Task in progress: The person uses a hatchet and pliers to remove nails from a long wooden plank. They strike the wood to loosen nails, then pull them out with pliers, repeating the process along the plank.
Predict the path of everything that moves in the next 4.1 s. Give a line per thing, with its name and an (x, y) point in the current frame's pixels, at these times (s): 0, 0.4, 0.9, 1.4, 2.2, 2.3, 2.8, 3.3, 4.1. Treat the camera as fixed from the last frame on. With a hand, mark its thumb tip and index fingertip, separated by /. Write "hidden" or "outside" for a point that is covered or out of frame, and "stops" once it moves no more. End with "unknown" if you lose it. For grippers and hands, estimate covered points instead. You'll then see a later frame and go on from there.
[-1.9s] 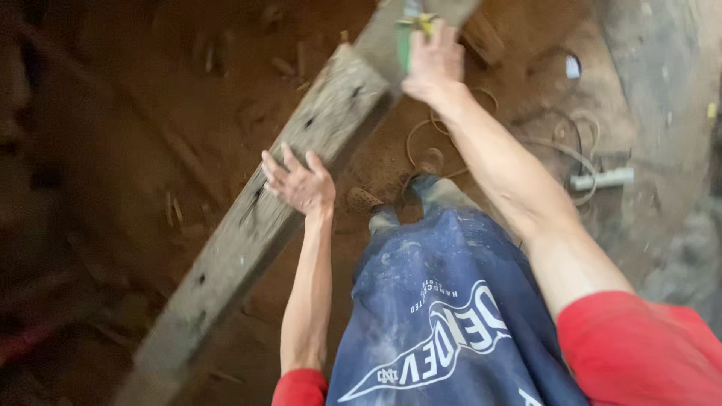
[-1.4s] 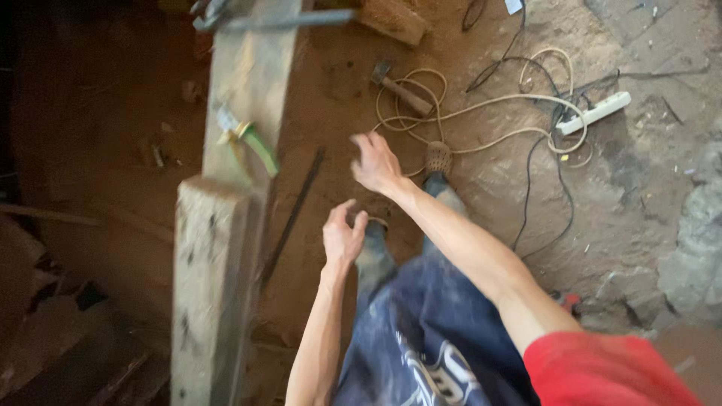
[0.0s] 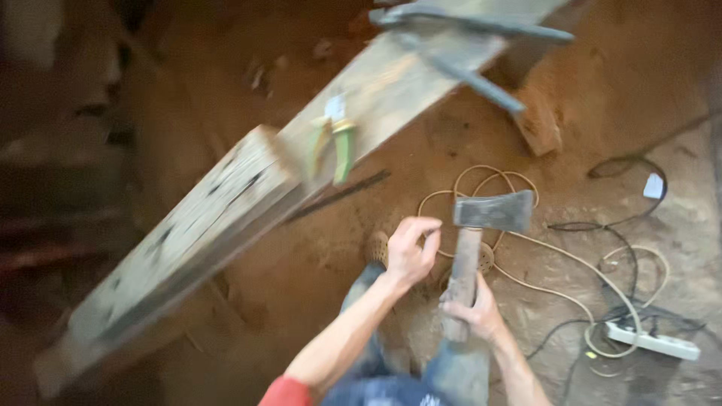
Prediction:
weathered wooden plank: (186, 242) (186, 242) (173, 253) (175, 249) (180, 234) (176, 234) (171, 237) (175, 234) (186, 232)
wooden-handled hatchet: (472, 242) (402, 234) (250, 236) (257, 207) (263, 189) (257, 208) (251, 240) (270, 240) (303, 230)
left hand: (435, 231)/(436, 225) (230, 245)/(181, 224) (190, 258)/(153, 216) (193, 258)/(159, 218) (189, 248)/(147, 210) (187, 246)/(144, 209) (183, 249)/(141, 211) (185, 250)/(148, 212) (189, 256)/(167, 204)
right hand: (445, 305)/(456, 273) (366, 276)/(386, 249) (248, 252)/(244, 235) (247, 234)/(247, 217) (258, 220)/(257, 204) (249, 231)/(249, 218) (245, 251)/(242, 241) (264, 250)/(257, 241) (273, 252)/(281, 231)

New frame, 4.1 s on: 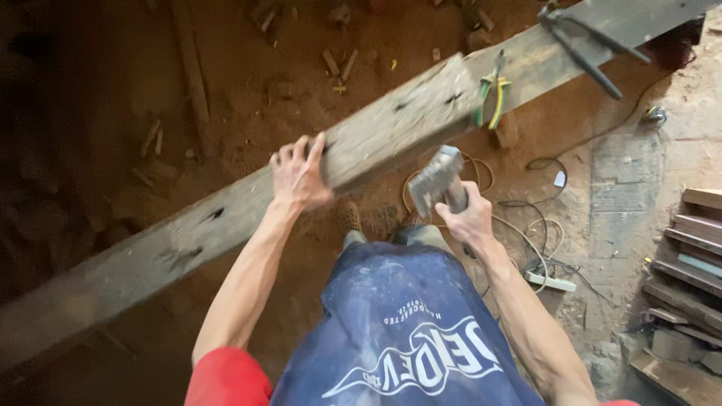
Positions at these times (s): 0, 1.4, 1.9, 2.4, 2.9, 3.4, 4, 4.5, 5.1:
weathered wooden plank: (302, 171) (290, 179) (303, 175) (302, 180) (305, 187) (312, 179) (291, 188) (297, 179) (290, 161)
wooden-handled hatchet: (449, 192) (441, 154) (537, 111) (448, 199) (507, 141) (447, 179) (425, 159) (421, 165) (406, 199)
left hand: (320, 196)/(319, 135) (340, 182)/(347, 133) (347, 181)/(354, 131) (349, 186)/(348, 127) (351, 188)/(349, 132) (345, 193)/(349, 132) (343, 188)/(349, 130) (349, 189)/(351, 130) (319, 199)/(266, 151)
right hand: (440, 204)/(455, 187) (443, 162)/(452, 159) (526, 109)/(538, 103) (455, 193)/(457, 184) (499, 148)/(510, 140) (444, 182)/(455, 163) (433, 154)/(441, 141) (413, 174)/(431, 168) (392, 211)/(401, 195)

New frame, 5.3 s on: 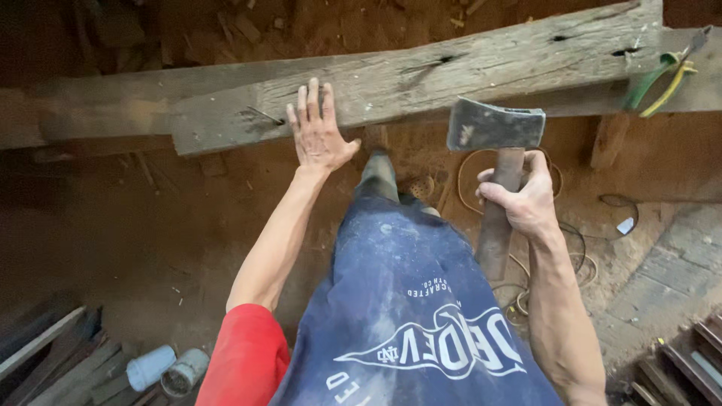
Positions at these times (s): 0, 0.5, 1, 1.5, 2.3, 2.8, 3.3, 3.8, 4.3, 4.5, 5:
weathered wooden plank: (423, 81) (404, 83) (399, 77) (393, 78) (410, 74) (406, 72) (389, 58) (384, 73) (416, 48) stops
wooden-handled hatchet: (505, 165) (415, 129) (391, 101) (368, 124) (389, 89) (374, 105) (391, 111) (465, 106) outside outside (713, 63)
left hand: (359, 143)/(325, 84) (335, 130)/(320, 61) (326, 123)/(318, 58) (326, 130)/(322, 60) (334, 135)/(330, 59) (314, 105)/(288, 48) (273, 116)/(243, 74) (286, 110)/(265, 76) (476, 85)/(486, 50) (506, 78)/(519, 13) (504, 87)/(527, 16)
right hand: (483, 186)/(509, 164) (431, 155)/(439, 132) (407, 143)/(422, 131) (393, 161)/(403, 150) (390, 139)/(406, 127) (388, 153)/(417, 128) (424, 143)/(434, 125) (445, 130)/(466, 121) (643, 77)/(696, 58) (635, 73)/(693, 48) outside

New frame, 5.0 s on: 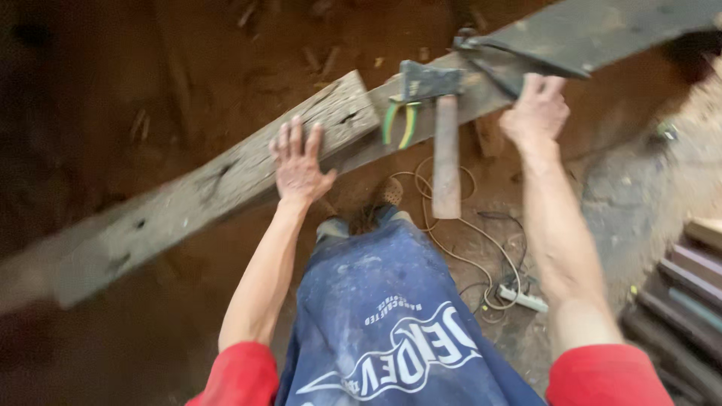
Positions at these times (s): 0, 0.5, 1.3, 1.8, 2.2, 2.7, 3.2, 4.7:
weathered wooden plank: (226, 186) (226, 186) (226, 186) (226, 186) (226, 186) (291, 230) (300, 219) (282, 263)
long iron pincers: (513, 61) (403, 66) (299, 203) (274, 226) (277, 228) (269, 260) (278, 244) (297, 313)
left hand: (336, 174)/(317, 123) (348, 163)/(305, 125) (271, 174)/(288, 176) (284, 190)/(295, 195) (281, 198)/(312, 205) (305, 254)/(272, 203) (303, 264)/(275, 206) (305, 262)/(309, 255)
right hand: (522, 109)/(536, 80) (438, 109)/(433, 107) (337, 207)/(325, 191) (245, 315)/(274, 237) (273, 265)/(262, 225) (292, 271)/(259, 230) (289, 247)/(277, 224) (321, 341)/(337, 331)

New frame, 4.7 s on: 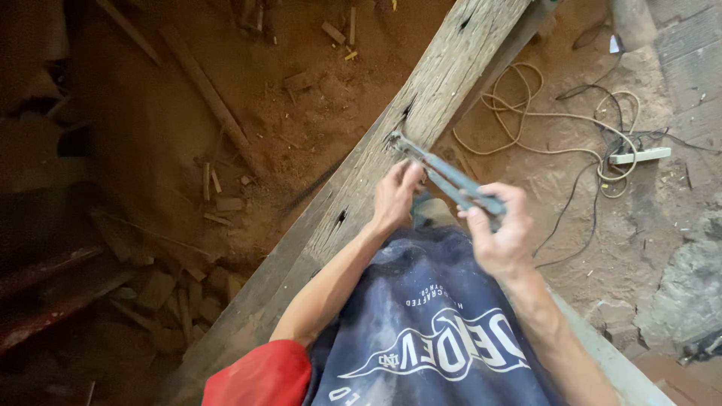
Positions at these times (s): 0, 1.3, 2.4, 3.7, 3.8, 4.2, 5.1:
weathered wooden plank: (400, 141) (400, 141) (429, 110) (416, 124) stops
long iron pincers: (446, 175) (414, 176) (521, 29) (493, 130) (490, 136) (494, 131) (451, 152)
left hand: (414, 166)/(413, 162) (419, 150)/(416, 161) (423, 197)/(392, 141) (440, 155)/(442, 137) (439, 156)/(443, 137) (428, 157)/(412, 143) (428, 153)/(413, 144)
right hand: (473, 208)/(488, 190) (388, 221)/(405, 187) outside (494, 128)/(502, 102) (495, 137)/(498, 93) (483, 162)/(518, 92) (434, 187)/(454, 144)

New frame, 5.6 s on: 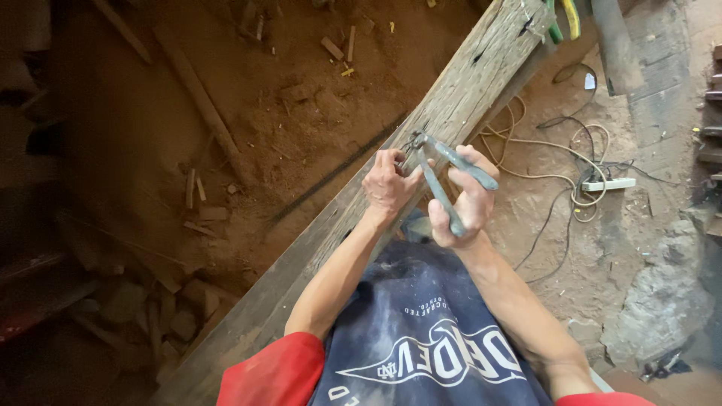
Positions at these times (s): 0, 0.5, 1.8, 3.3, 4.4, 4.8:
weathered wooden plank: (415, 156) (423, 157) (427, 172) (423, 158) (451, 156) (451, 156)
long iron pincers: (446, 175) (456, 161) (508, 158) (513, 114) outside outside
left hand: (427, 163)/(400, 157) (434, 203)/(390, 152) (428, 207)/(390, 155) (438, 206)/(398, 154) (472, 137)/(456, 105) (466, 138)/(444, 94)
right hand: (434, 200)/(458, 170) (469, 158)/(493, 148) (534, 170)/(621, 117) (571, 100)/(608, 35) outside outside

